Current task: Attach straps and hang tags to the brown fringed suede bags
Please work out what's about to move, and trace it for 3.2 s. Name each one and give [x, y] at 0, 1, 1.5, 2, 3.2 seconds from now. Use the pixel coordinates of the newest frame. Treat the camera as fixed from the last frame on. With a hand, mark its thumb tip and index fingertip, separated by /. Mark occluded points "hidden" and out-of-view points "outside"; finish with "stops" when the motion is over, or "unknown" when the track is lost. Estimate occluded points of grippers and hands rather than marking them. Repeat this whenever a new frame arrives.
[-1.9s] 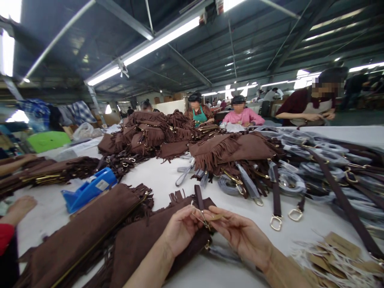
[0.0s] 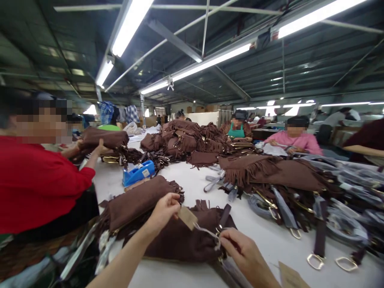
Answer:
brown fringed suede bag: [177, 238] [134, 180] [132, 196] stops
kraft paper hang tag with white string: [188, 217] [174, 188] [172, 194] [170, 202] [170, 202]
brown fringed suede bag: [246, 170] [246, 170] [242, 166] [236, 168] [210, 219]
left hand: [182, 211]/[182, 197] [124, 202]/[137, 199] [171, 211]/[178, 211] [171, 218]/[177, 219] [200, 253]/[210, 255]

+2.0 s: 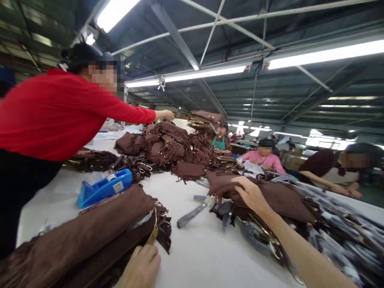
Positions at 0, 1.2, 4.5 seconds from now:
brown fringed suede bag: [233, 189] [214, 276] outside
left hand: [150, 269]/[160, 269] outside unknown
right hand: [238, 188]/[232, 186] outside unknown

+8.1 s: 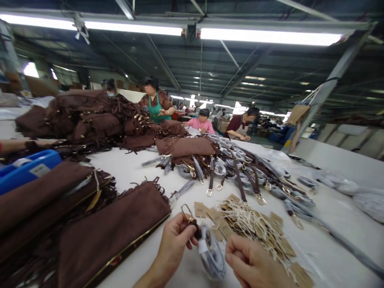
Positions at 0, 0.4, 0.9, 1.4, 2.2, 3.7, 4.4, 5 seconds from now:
brown fringed suede bag: [114, 230] [114, 230] [114, 230] [114, 230] [114, 230] [119, 230] [117, 219] [119, 213]
coiled plastic-wrapped strap with gold clasps: [210, 252] [210, 249] [210, 249] [210, 250] [203, 259] [176, 255] stops
left hand: [197, 227]/[194, 225] [196, 226]/[193, 224] [196, 226]/[191, 223] [197, 226]/[195, 217] [176, 249]/[181, 261] [136, 258]/[139, 258] [139, 219]/[149, 207] [143, 212]/[151, 204]
right hand: [218, 254]/[229, 266] [213, 244]/[222, 257] unknown

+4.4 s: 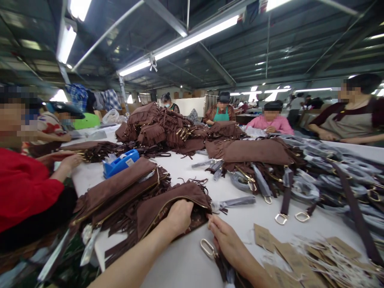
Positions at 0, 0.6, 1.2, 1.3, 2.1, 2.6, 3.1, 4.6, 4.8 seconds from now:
coiled plastic-wrapped strap with gold clasps: [227, 272] [227, 272] [227, 272] [227, 272] [220, 258] [219, 255] [219, 252] [221, 255] [221, 256]
left hand: [188, 215]/[197, 207] [191, 210]/[199, 205] [190, 220]/[201, 217] [190, 219]/[200, 217] [194, 207]/[190, 213] [206, 226]/[205, 227] [203, 219]/[201, 221] [196, 219]/[194, 222] [195, 220]/[195, 222]
right hand: [208, 221]/[210, 230] [210, 223]/[208, 231] [204, 221]/[200, 228] [205, 218]/[201, 224] [209, 197]/[203, 207] [205, 197]/[199, 191] [198, 201]/[196, 207] [199, 212]/[197, 220] [199, 214]/[198, 222]

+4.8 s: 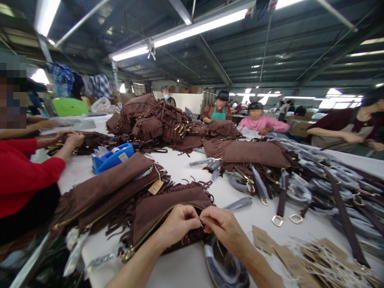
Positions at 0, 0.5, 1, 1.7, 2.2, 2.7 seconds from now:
brown fringed suede bag: [168, 210] [168, 210] [168, 210] [168, 210] [179, 219] [183, 225]
coiled plastic-wrapped strap with gold clasps: [225, 262] [226, 260] [225, 267] [225, 266] [228, 251] hidden
left hand: [199, 224]/[198, 227] [201, 219]/[199, 222] [197, 218]/[197, 226] [197, 217]/[204, 220] [164, 213]/[168, 216] [180, 235]/[189, 230]
right hand: [203, 218]/[202, 227] [204, 216]/[205, 226] [206, 219]/[203, 228] [213, 233]/[212, 236] outside/[227, 270] [179, 245]/[170, 229]

